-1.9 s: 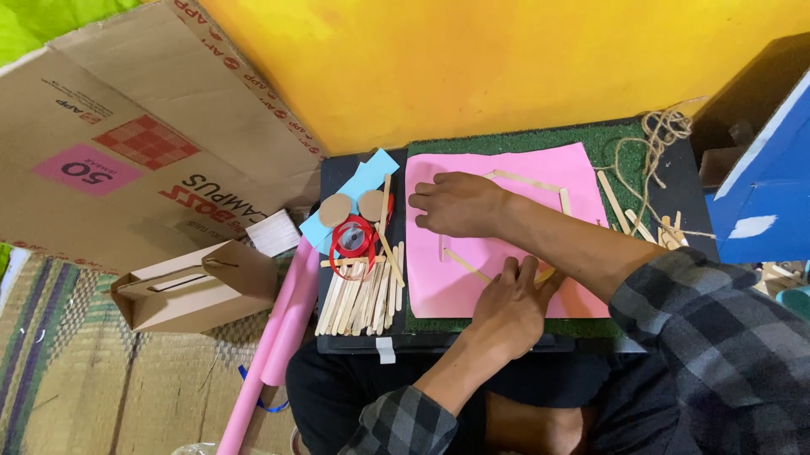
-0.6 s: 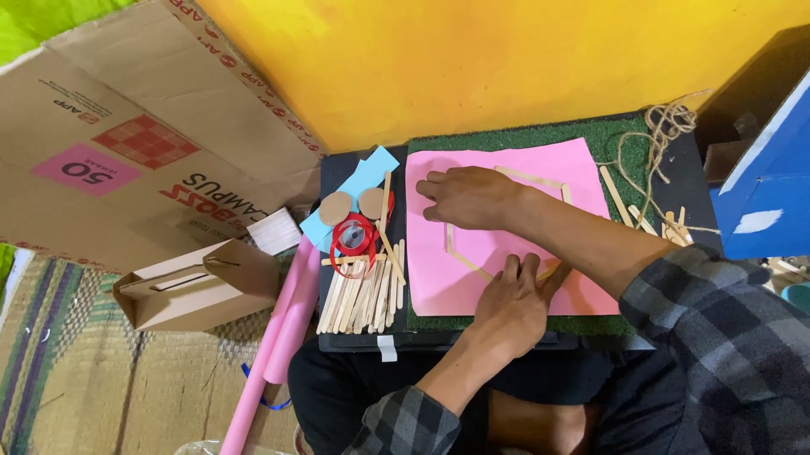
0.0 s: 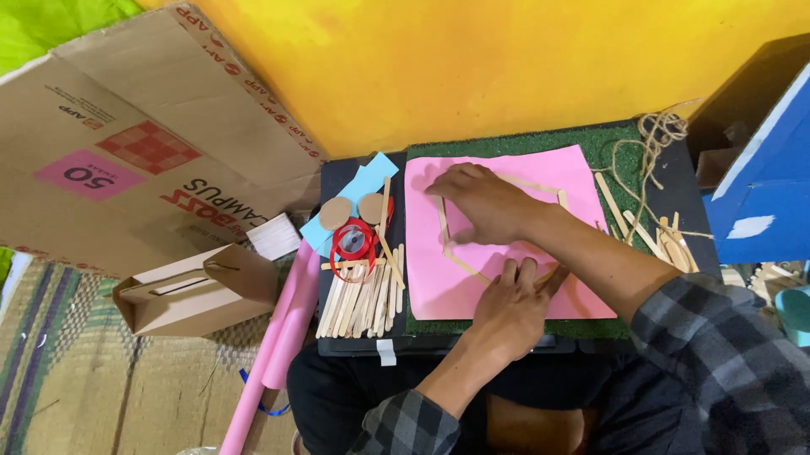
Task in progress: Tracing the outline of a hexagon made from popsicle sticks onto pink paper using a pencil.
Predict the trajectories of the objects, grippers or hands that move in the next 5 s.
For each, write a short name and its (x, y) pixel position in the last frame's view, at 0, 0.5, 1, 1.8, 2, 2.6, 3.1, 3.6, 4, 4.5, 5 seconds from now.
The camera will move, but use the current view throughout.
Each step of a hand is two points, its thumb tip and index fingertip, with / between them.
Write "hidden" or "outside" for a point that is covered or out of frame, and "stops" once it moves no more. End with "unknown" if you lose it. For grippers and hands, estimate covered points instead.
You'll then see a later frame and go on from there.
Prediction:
left hand: (531, 301)/(563, 263) (530, 298)/(562, 267) (532, 302)/(562, 269) (534, 299)/(562, 264) (533, 302)/(564, 263) (532, 306)/(562, 269) (532, 306)/(562, 270) (530, 303)/(562, 267) (534, 300)/(540, 294) (505, 318)/(528, 248) (495, 306)/(508, 284)
right hand: (457, 240)/(433, 192) (450, 195)/(435, 198) (449, 192)/(444, 198) (490, 144)/(463, 141) (495, 150)/(482, 141) (509, 182)/(504, 167) (508, 182)/(503, 166) (511, 181)/(514, 158) (575, 295)/(570, 269) (558, 307)/(550, 279) (544, 297)/(547, 282)

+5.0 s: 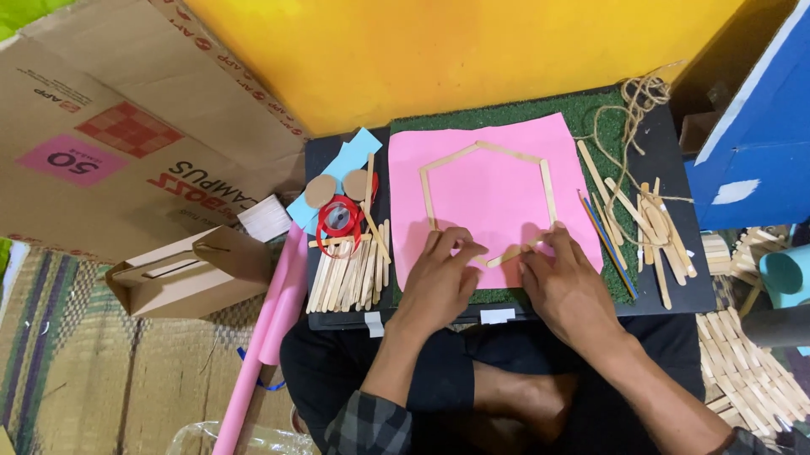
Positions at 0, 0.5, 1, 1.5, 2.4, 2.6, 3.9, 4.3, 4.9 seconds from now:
left hand: (473, 276)/(484, 254) (488, 268)/(485, 262) (488, 270)/(485, 265) (430, 181)/(417, 161) (437, 181)/(426, 163) (439, 183)/(428, 163) (488, 264)/(481, 260) (488, 265)/(480, 260) (423, 251)/(424, 213)
right hand: (522, 266)/(525, 252) (520, 264)/(525, 252) (514, 261)/(526, 251) (507, 257)/(528, 249) (518, 262)/(529, 248) (518, 263)/(528, 247) (520, 258)/(525, 250) stops

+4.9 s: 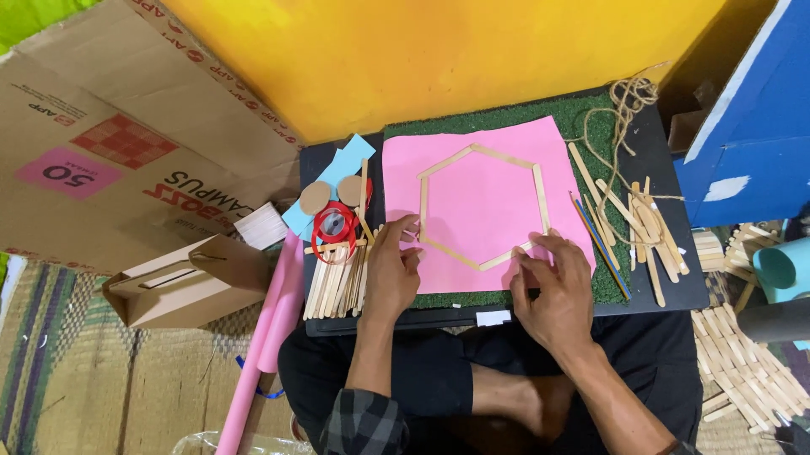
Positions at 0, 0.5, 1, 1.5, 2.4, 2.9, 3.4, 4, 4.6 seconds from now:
left hand: (417, 257)/(417, 219) (422, 251)/(413, 214) (420, 244)/(418, 222) (415, 242)/(417, 222) (423, 237)/(421, 224) (429, 245)/(417, 227) (429, 222)/(410, 217) stops

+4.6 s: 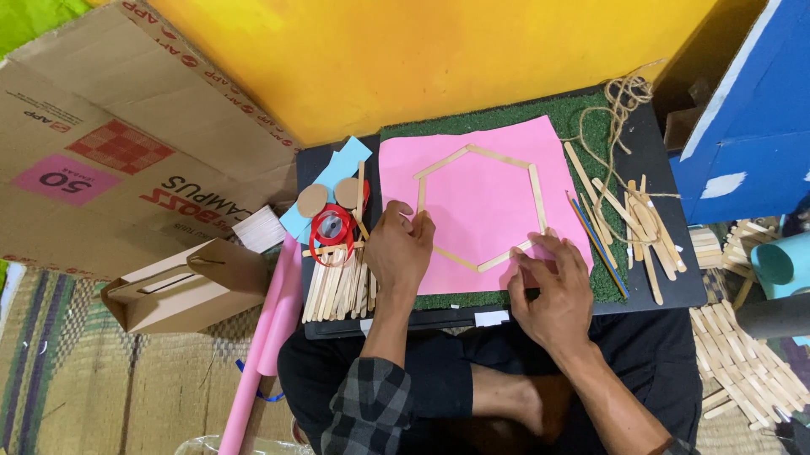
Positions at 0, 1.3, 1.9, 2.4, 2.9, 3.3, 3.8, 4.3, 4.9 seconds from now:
left hand: (424, 218)/(411, 216) (412, 176)/(410, 178) (421, 197)/(424, 175) (479, 279)/(478, 263) (475, 269)/(480, 266) (465, 268)/(474, 262) (469, 268)/(478, 267) stops

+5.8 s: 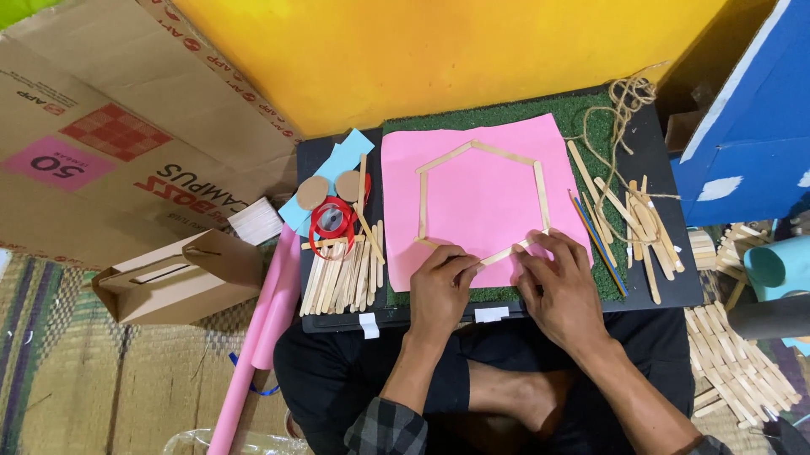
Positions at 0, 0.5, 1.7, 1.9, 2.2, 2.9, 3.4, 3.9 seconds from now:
wooden popsicle stick: (508, 252) (506, 252) (533, 239) stops
blue and yellow pencil: (597, 243) (597, 243) (597, 243) (587, 219) (594, 213) (654, 160) (582, 139) (546, 140)
left hand: (481, 266)/(478, 260) (498, 287)/(510, 265) (533, 230)/(547, 210) stops
right hand: (519, 267)/(512, 254) (520, 268)/(524, 258) (550, 276)/(538, 248) (596, 231)/(606, 211) (598, 226)/(614, 209) (600, 141)/(590, 145) (542, 157)/(555, 154) (523, 164)/(528, 155)

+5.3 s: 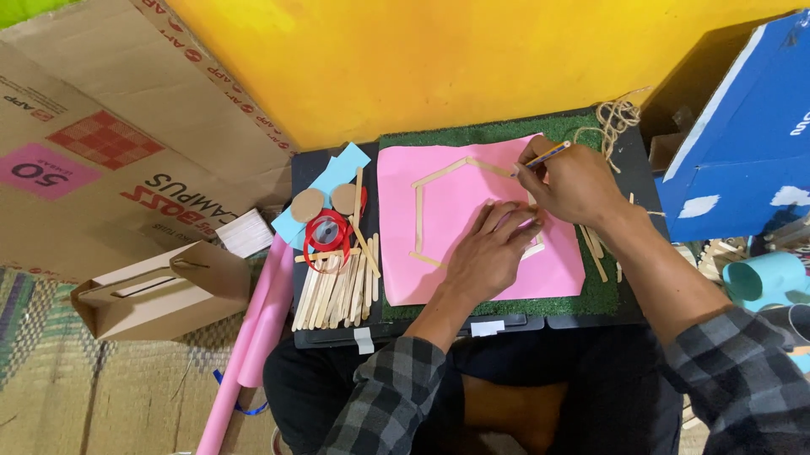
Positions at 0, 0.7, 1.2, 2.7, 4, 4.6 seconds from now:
blue and yellow pencil: (542, 158) (551, 159) (549, 175) (568, 207) (574, 233) (576, 229)
left hand: (526, 244)/(539, 225) (526, 244)/(539, 228) (524, 245)/(536, 229) (535, 255)/(535, 222) (538, 256)/(534, 210) (534, 252)/(535, 213)
right hand: (525, 175)/(532, 170) (536, 181)/(545, 176) (535, 192)/(544, 185) (543, 215)/(554, 219) (547, 241)/(557, 243) (549, 241)/(559, 243)

